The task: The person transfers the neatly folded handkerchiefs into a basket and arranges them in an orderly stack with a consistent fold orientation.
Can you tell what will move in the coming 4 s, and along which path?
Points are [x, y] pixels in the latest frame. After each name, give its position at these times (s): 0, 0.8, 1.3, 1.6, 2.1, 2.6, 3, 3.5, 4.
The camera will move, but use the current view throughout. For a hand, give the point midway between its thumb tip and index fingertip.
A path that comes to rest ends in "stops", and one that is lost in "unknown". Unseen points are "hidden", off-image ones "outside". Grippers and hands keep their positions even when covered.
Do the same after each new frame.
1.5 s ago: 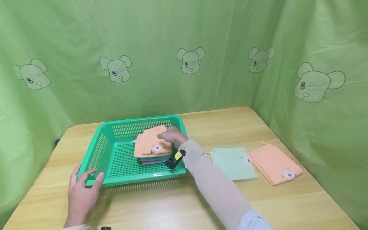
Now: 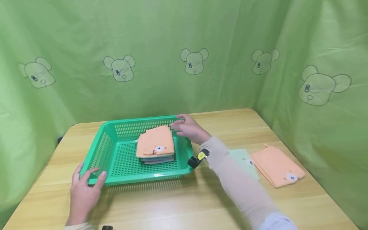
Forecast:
folded light green handkerchief: [242, 162] [242, 162] [242, 162] [242, 162] [242, 162] [234, 165] [234, 164] [232, 154] [233, 146]
right hand: [183, 121] [215, 120] [233, 126] [242, 133] [251, 145] [254, 153] [255, 157] [250, 147] [251, 140]

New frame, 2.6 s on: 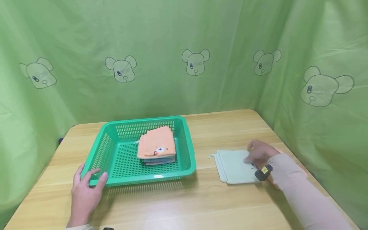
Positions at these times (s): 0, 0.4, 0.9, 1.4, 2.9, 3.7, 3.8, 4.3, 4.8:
folded light green handkerchief: [237, 167] [236, 166] [235, 155] [235, 147] [230, 139] [227, 133] [227, 132] [223, 128] [221, 124]
right hand: [255, 154] [256, 158] [252, 148] [252, 141] [245, 130] [243, 124] [242, 123] [240, 119] [238, 114]

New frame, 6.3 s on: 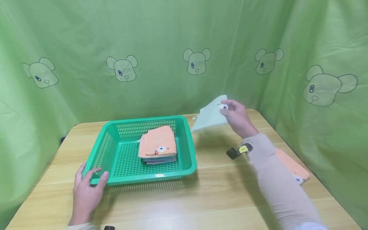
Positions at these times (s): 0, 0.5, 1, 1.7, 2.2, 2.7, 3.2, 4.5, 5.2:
folded light green handkerchief: [211, 115] [205, 113] [197, 114] [186, 116] [180, 118] [174, 119] [168, 122] [155, 129] [158, 138]
right hand: [229, 106] [223, 105] [215, 105] [204, 107] [198, 109] [192, 111] [186, 113] [172, 120] [178, 131]

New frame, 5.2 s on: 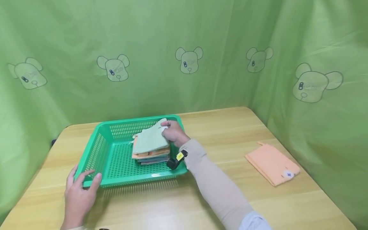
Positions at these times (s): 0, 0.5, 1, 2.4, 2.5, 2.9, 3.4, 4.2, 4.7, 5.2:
folded orange handkerchief: [273, 164] [273, 164] [273, 164] [273, 164] [273, 164] [273, 164] [273, 164] [273, 164] [267, 162] [263, 161]
right hand: [172, 130] [172, 131] [171, 134] [179, 118] [183, 116] [206, 116] [244, 118] unknown

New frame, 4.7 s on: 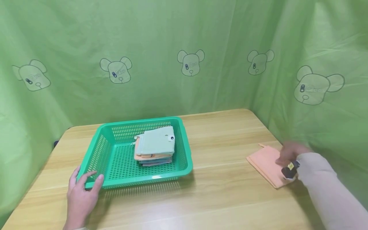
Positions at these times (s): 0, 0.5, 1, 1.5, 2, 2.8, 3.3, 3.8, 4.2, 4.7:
folded orange handkerchief: [269, 165] [266, 162] [252, 154] [247, 149] [244, 147] [241, 143] [240, 140] [236, 137] [235, 136] [233, 134]

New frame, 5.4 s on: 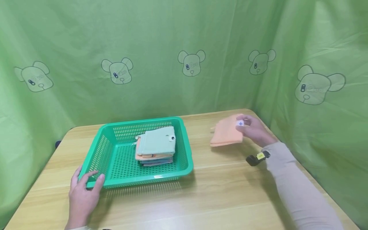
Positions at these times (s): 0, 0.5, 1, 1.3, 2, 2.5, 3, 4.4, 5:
folded orange handkerchief: [228, 131] [224, 128] [221, 125] [219, 122] [210, 117] [202, 114] [193, 116] [169, 120] [161, 126]
right hand: [245, 124] [241, 121] [239, 118] [237, 114] [230, 108] [221, 107] [211, 109] [188, 113] [179, 117]

